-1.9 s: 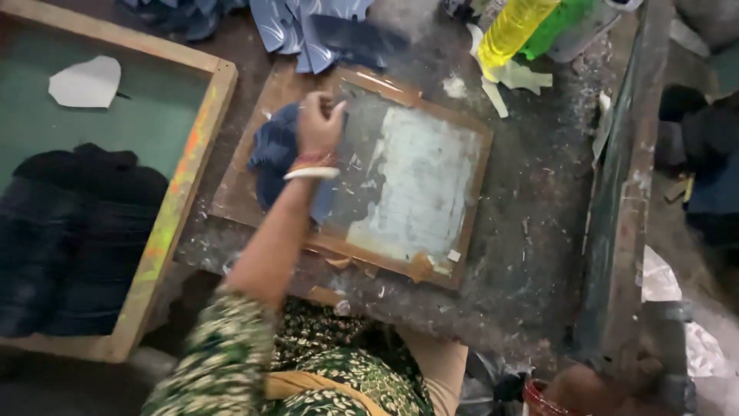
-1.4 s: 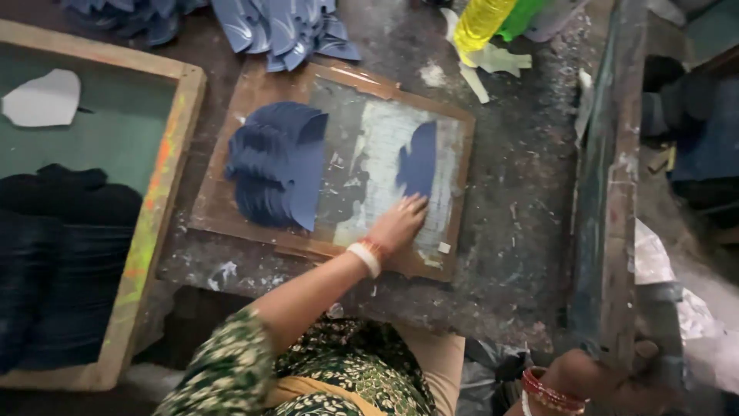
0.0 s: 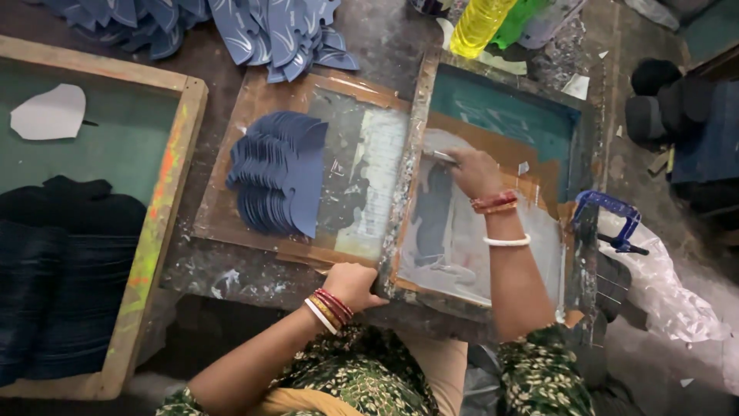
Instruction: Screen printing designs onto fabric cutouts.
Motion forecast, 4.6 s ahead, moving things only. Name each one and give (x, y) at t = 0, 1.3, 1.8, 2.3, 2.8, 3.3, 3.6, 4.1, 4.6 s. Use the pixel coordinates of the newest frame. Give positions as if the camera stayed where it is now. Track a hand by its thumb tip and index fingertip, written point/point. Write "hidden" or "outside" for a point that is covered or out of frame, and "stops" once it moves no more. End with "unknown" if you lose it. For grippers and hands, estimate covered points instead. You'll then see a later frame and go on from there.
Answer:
hinged wooden printing screen: (494, 191) hidden (601, 185) (611, 193) (609, 194) (611, 193) (610, 190) (605, 197) (616, 197)
squeegee: (439, 156) hidden (648, 329) (654, 334) (658, 337) (658, 333) (651, 332) (648, 333) (657, 325)
fanned stack of blue cutouts: (278, 173) (278, 173) (278, 173) (278, 173) (293, 182) (291, 171) stops
blue fabric cutout: hidden (461, 231) (460, 229) (366, 41) hidden hidden hidden hidden hidden
blue fabric cutout: hidden hidden hidden hidden (345, 176) (394, 152) (427, 157) (433, 199) (439, 194)
left hand: (385, 302)/(365, 285) (423, 173)/(430, 168) (446, 201)/(443, 202) (354, 110)/(346, 107) (327, 182)/(307, 152) (417, 218)/(422, 214) (428, 216)/(432, 213) (418, 263)/(426, 257) (419, 263)/(430, 256)

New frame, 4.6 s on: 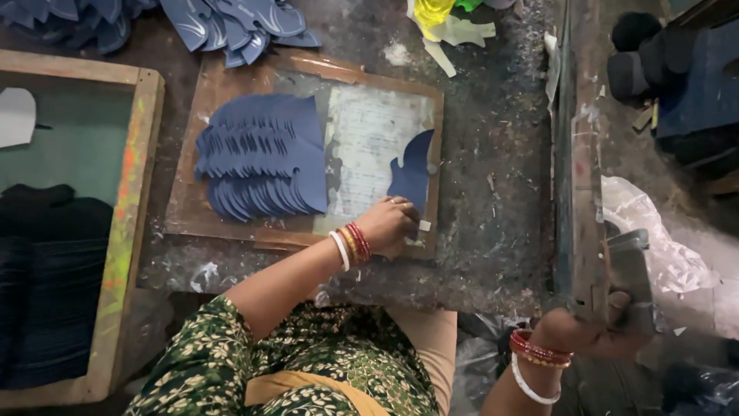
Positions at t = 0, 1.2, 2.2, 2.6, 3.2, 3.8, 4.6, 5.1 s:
hinged wooden printing screen: (583, 156) (470, 161) (578, 150) (576, 156) (567, 155) (574, 152) (497, 145) (574, 149)
squeegee: (630, 277) (405, 237) (642, 284) (636, 287) (620, 282) (619, 280) (488, 273) (624, 282)
blue fabric cutout: (412, 172) hidden (375, 136) (297, 43) stops
blue fabric cutout: hidden hidden hidden (331, 184) (314, 131) (413, 140) (408, 196) (410, 122)
left hand: (401, 244)/(411, 236) (374, 291)/(349, 275) (363, 130)/(355, 127) (354, 247)/(360, 236) (349, 185)/(347, 191) (412, 204)/(419, 199) (399, 276)/(416, 265) (420, 186)/(423, 180)
right hand: (626, 299)/(625, 296) (424, 248)/(407, 232) (631, 302)/(655, 299) (614, 299)/(640, 301) (605, 305)/(634, 309) (617, 299)/(610, 300) (509, 269)/(514, 263) (613, 301)/(614, 298)

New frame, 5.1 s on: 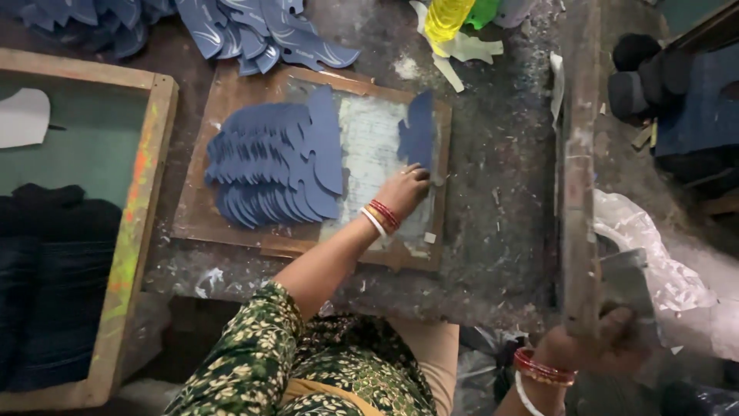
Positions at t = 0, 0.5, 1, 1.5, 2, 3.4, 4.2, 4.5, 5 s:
hinged wooden printing screen: (580, 162) (576, 172) (492, 161) (474, 176) (472, 173) (582, 160) (503, 151) (471, 171) (468, 167)
squeegee: (628, 295) (626, 295) (452, 274) (417, 150) (426, 266) (636, 299) (487, 280) (459, 158) (437, 258)
blue fabric cutout: (417, 131) (414, 185) (165, 21) stops
blue fabric cutout: (324, 136) (324, 136) (324, 136) (324, 136) (324, 136) (412, 146) (417, 191) hidden hidden
left hand: (425, 194)/(428, 188) (406, 254)/(420, 242) (396, 293)/(398, 290) (377, 300)/(351, 285) (388, 305)/(368, 291) (415, 208)/(421, 202) (408, 287)/(412, 279) (376, 291)/(356, 277) (377, 294)/(355, 282)
right hand: (617, 313)/(618, 310) (626, 313)/(622, 313) (470, 277)/(473, 265) (434, 164)/(419, 147) (440, 291)/(434, 271) (626, 318)/(640, 315) (483, 290)/(486, 279) (454, 165)/(456, 163) (455, 262)/(446, 247)

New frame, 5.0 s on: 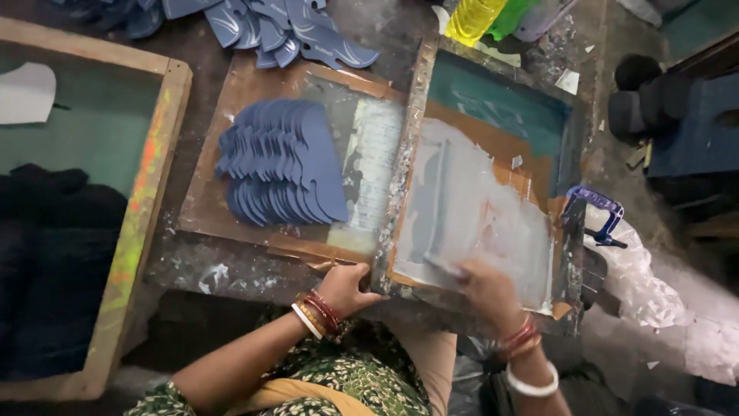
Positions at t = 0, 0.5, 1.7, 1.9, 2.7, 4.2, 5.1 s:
hinged wooden printing screen: (485, 179) (483, 188) (572, 169) (592, 185) (593, 195) (489, 188) (576, 171)
squeegee: (446, 267) (434, 146) (607, 312) (631, 320) (635, 318) (433, 145) (611, 310)
blue fabric cutout: hidden hidden (430, 208) (377, 93) hidden hidden hidden
blue fabric cutout: hidden hidden (325, 162) (346, 164) (425, 171) hidden (424, 206)
left hand: (385, 298)/(363, 285) (385, 300)/(358, 281) (416, 191)/(410, 177) (365, 129)/(358, 120) (421, 236)/(427, 227) (380, 297)/(357, 281) (409, 207)/(397, 197)
right hand: (464, 272)/(456, 256) (444, 159)/(437, 145) (604, 325)/(604, 320) (621, 332)/(629, 328) (626, 338)/(642, 333) (439, 160)/(436, 151) (493, 339)/(497, 316)

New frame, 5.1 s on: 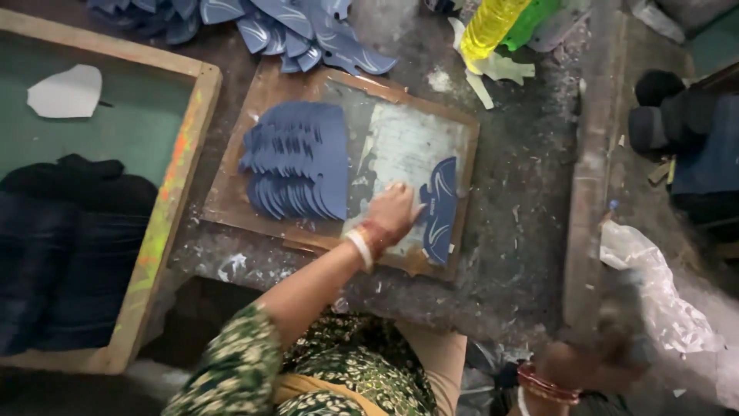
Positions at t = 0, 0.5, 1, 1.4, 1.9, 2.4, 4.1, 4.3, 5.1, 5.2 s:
hinged wooden printing screen: (591, 173) (605, 185) (616, 194) (623, 200) (564, 179) (498, 200) hidden (617, 184) (609, 199) (604, 191)
squeegee: (624, 314) (643, 324) (660, 333) (671, 339) (576, 301) (455, 166) hidden (662, 324) (646, 329) (640, 322)
blue fabric cutout: (439, 209) (348, 19) hidden hidden hidden hidden hidden hidden hidden hidden
blue fabric cutout: hidden hidden (441, 156) (442, 196) (334, 13) stops
blue fabric cutout: hidden hidden hidden hidden hidden hidden (356, 176) (425, 168) (444, 200) (443, 195)
left hand: (424, 209)/(412, 199) (358, 131)/(346, 120) (444, 219)/(451, 208) (429, 264)/(434, 255) (429, 307)/(441, 296) (389, 298)/(366, 281) (363, 250)/(372, 246) (417, 230)/(427, 226) (429, 269)/(438, 261) (431, 269)/(438, 261)

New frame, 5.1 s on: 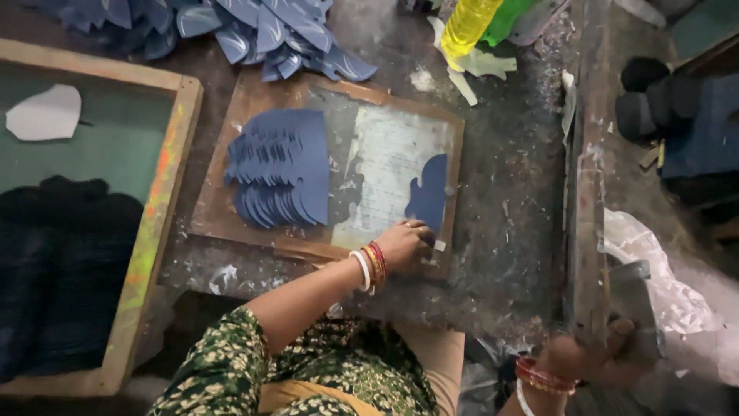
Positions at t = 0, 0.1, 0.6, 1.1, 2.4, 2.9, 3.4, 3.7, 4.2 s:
hinged wooden printing screen: (589, 179) (583, 172) (500, 159) (487, 178) hidden hidden (600, 170) (599, 175) (587, 172)
squeegee: (634, 306) (627, 299) (470, 275) (432, 146) hidden hidden (649, 300) (642, 306) (627, 293)
blue fabric cutout: (428, 193) (427, 189) (413, 194) hidden (437, 204) (263, 2) hidden hidden hidden
blue fabric cutout: hidden hidden hidden hidden (318, 157) (318, 157) (427, 147) (427, 176) (423, 185)
left hand: (419, 264)/(428, 255) (421, 264)/(427, 255) (406, 272)/(408, 274) (381, 297)/(359, 278) (417, 188)/(415, 175) (291, 111)/(277, 100) (428, 200)/(430, 198) (422, 248)/(427, 240) (411, 256)/(423, 248)
right hand: (624, 324)/(620, 322) (621, 319)/(612, 321) (463, 277)/(472, 265) (444, 157)/(435, 141) unknown

